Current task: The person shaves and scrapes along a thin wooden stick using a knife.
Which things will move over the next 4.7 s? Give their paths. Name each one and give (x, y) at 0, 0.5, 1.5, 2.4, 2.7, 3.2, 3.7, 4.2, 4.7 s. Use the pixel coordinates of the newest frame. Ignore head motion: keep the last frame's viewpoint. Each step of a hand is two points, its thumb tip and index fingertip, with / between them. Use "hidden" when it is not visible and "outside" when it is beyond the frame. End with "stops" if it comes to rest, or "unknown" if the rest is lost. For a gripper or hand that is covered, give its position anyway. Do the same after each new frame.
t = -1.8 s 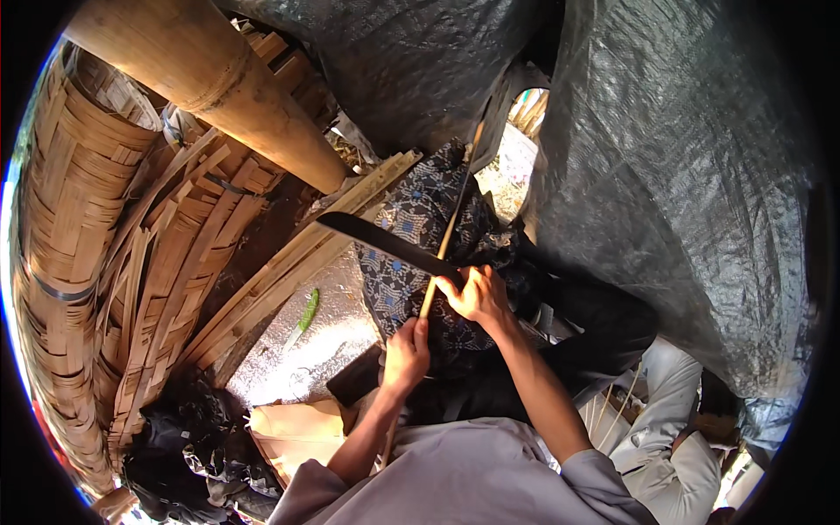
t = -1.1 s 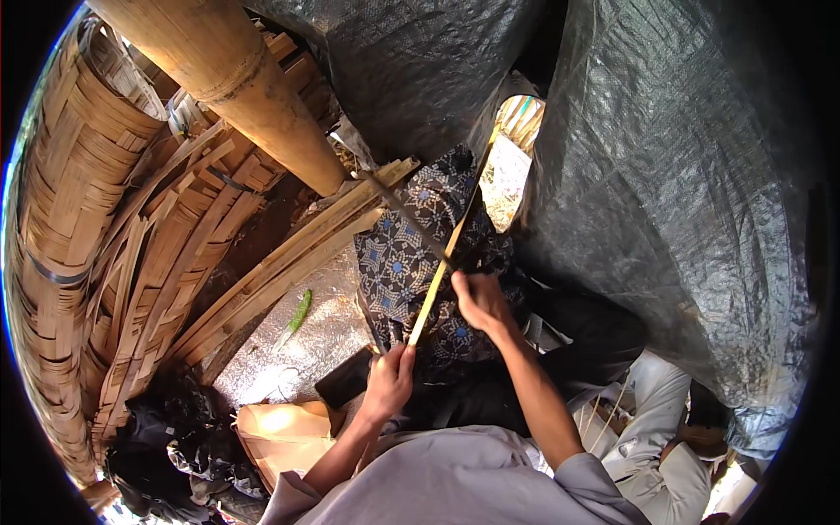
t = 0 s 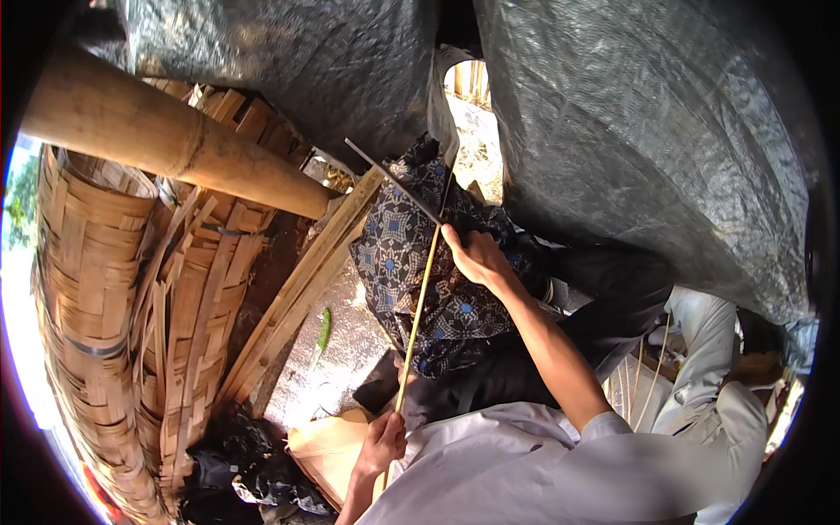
large dark-bladed knife: (407, 193) (399, 238) (395, 253) (410, 213) (455, 185) (410, 256) (423, 246) (477, 245) (580, 213)
thin bamboo stick: (419, 315) (414, 270) (409, 280) (403, 315) (420, 286) (438, 258) (447, 256) (487, 241) (537, 185)
left hand: (396, 414)/(399, 432) (413, 279)/(420, 291) (408, 293)/(417, 315) (386, 419)/(393, 439) (407, 356)/(411, 379) (433, 287)/(441, 291) (445, 286)/(447, 284) (482, 292)/(480, 280) (513, 251)/(510, 219)
right hand: (443, 227)/(459, 251) (433, 264)/(458, 277) (420, 282)/(452, 282) (447, 238)/(466, 257) (480, 230)/(480, 261) (447, 281)/(461, 297) (456, 284)/(469, 300) (511, 285)/(515, 307) (546, 265)/(548, 285)

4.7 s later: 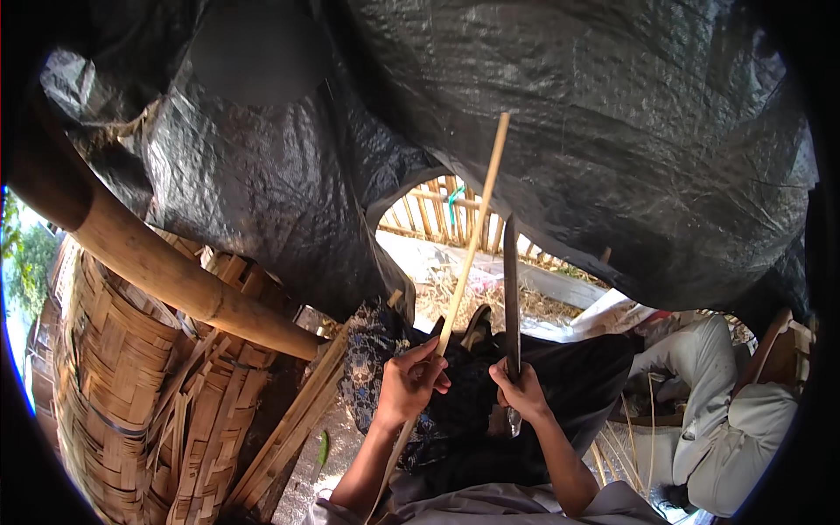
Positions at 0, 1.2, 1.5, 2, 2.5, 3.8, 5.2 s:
large dark-bladed knife: (512, 318) (612, 319) (596, 320) (520, 369) (455, 379) (403, 388) (372, 378)
thin bamboo stick: (454, 308) (531, 361) (492, 332) (429, 356) (448, 359) (433, 368) (407, 348)
left hand: (443, 363)/(440, 340) (423, 428)/(419, 425) (445, 424)/(443, 417) (428, 412)/(429, 403) (445, 409)/(449, 405) (427, 430)/(441, 419) (398, 387)/(409, 396)
right hand: (489, 368)/(500, 384) (593, 314)/(575, 321) (574, 330)/(548, 333) (502, 419)/(493, 429) (483, 422)/(484, 432) (444, 407)/(459, 411) (405, 389)/(436, 382)

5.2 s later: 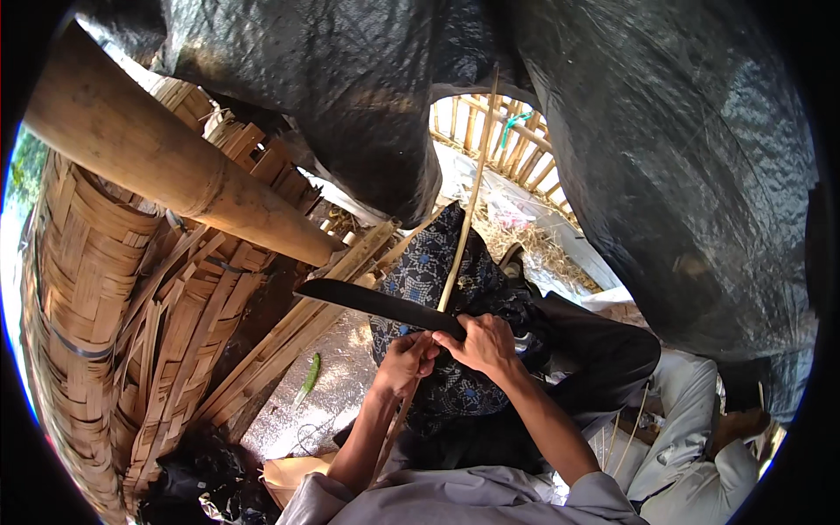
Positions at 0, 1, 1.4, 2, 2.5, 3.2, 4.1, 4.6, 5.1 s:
large dark-bladed knife: (396, 310) (393, 284) (402, 265) (471, 224) (409, 283) (404, 294) (388, 316) (387, 302) (404, 289)
thin bamboo stick: (449, 286) (440, 277) (438, 285) (444, 315) (464, 294) (463, 298) (450, 307) stops
left hand: (428, 330)/(436, 343) (433, 325)/(438, 342) (430, 349)/(436, 365) (417, 396)/(423, 412) (447, 330)/(459, 346) (434, 348)/(444, 365) (424, 377)/(427, 396) (419, 388)/(421, 408) (427, 363)/(430, 381)
right hand: (435, 334)/(466, 331) (427, 316)/(459, 314) (435, 299)/(458, 308) (491, 261)/(494, 288) (448, 309)/(469, 311) (447, 332)/(463, 337) (423, 342)/(454, 339) (424, 328)/(448, 330) (438, 324)/(457, 331)

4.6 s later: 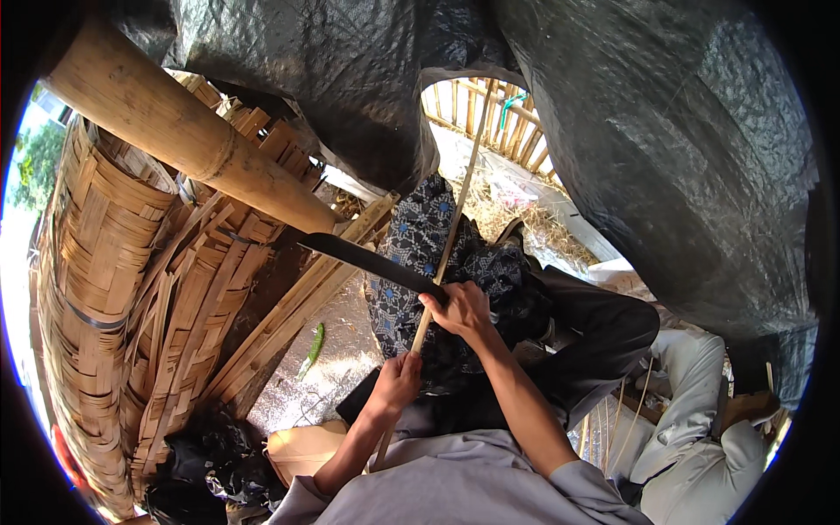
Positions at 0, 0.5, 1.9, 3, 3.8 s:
large dark-bladed knife: (386, 269) (403, 258) (413, 323) (433, 276) (427, 288)
thin bamboo stick: (441, 270) (444, 267) (443, 279) (439, 293) (438, 299)
left hand: (416, 352)/(418, 373) (424, 328)/(427, 346) (416, 349)/(413, 370) (400, 385)/(393, 404) (397, 391)/(386, 411)
right hand: (421, 293)/(445, 297) (434, 290)/(455, 300) (454, 340)/(479, 334) (466, 309)/(493, 309) (466, 316)/(490, 318)

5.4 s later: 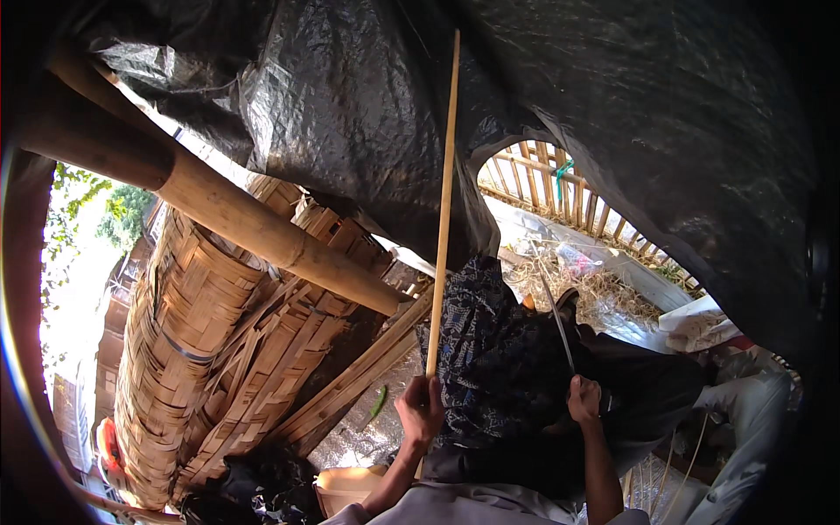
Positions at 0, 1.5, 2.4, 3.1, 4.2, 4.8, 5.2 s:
large dark-bladed knife: (562, 331) (442, 378) (436, 369) (443, 372) (446, 342) (462, 339) (442, 381)
thin bamboo stick: (441, 262) (503, 328) (492, 320) (491, 313) (489, 328) stops
left hand: (433, 379)/(433, 386) (481, 398)/(480, 404) (468, 386)/(474, 402) (465, 380)/(473, 392) (469, 377)/(457, 401) (460, 403)/(464, 421) (462, 386)/(465, 399)
right hand: (574, 375)/(574, 394) (484, 401)/(511, 399) (470, 392)/(502, 379) (479, 393)/(503, 386) (479, 366)/(509, 368) (497, 363)/(514, 374) (478, 404)/(505, 393)

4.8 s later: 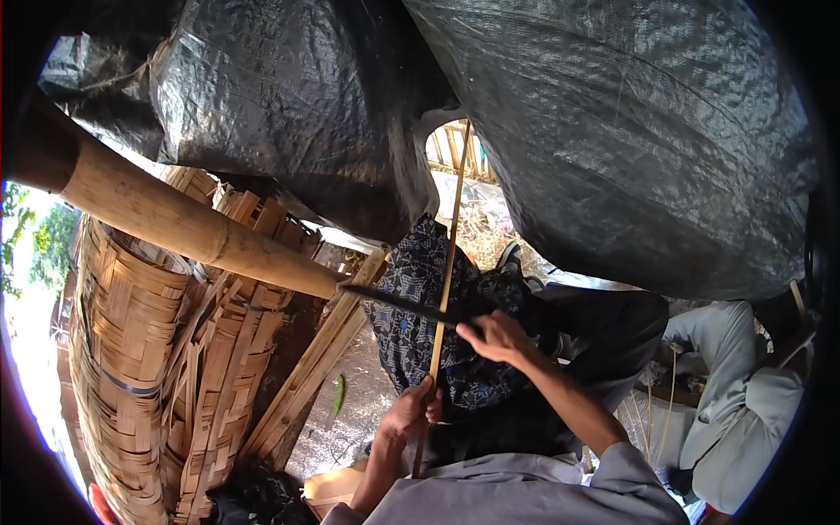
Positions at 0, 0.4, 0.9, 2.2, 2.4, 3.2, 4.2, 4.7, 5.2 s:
large dark-bladed knife: (415, 308) (405, 356) (396, 340) (417, 311) (403, 351) (424, 274) (427, 297) (403, 310) (388, 355)
left hand: (428, 375)/(438, 393) (427, 357)/(434, 371) (429, 347)/(431, 368) (444, 356)/(440, 380) (439, 348)/(434, 367) (434, 369)/(431, 395) (430, 363)/(432, 389) (424, 333)/(421, 356) (420, 370)/(420, 395)
right hand: (458, 327)/(475, 335) (449, 373)/(472, 356) (435, 355)/(463, 345) (456, 331)/(479, 339) (443, 360)/(473, 353) (457, 302)/(477, 319) (459, 324)/(471, 324) (438, 335)/(464, 323) (426, 371)/(456, 355)

